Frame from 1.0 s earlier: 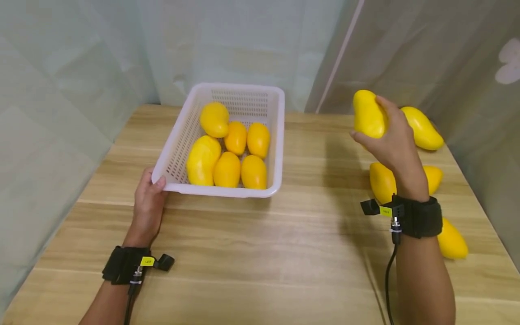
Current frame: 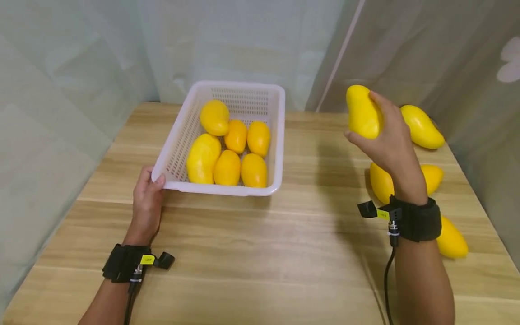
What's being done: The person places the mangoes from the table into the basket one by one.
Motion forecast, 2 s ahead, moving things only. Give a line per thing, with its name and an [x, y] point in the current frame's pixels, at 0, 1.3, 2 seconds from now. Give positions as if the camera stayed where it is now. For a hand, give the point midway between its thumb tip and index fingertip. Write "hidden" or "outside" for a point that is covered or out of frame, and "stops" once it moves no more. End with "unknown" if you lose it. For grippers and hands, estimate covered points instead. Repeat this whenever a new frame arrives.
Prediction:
yellow mango: [364, 113] [323, 124] [304, 128]
right hand: [351, 111] [309, 125] [292, 130]

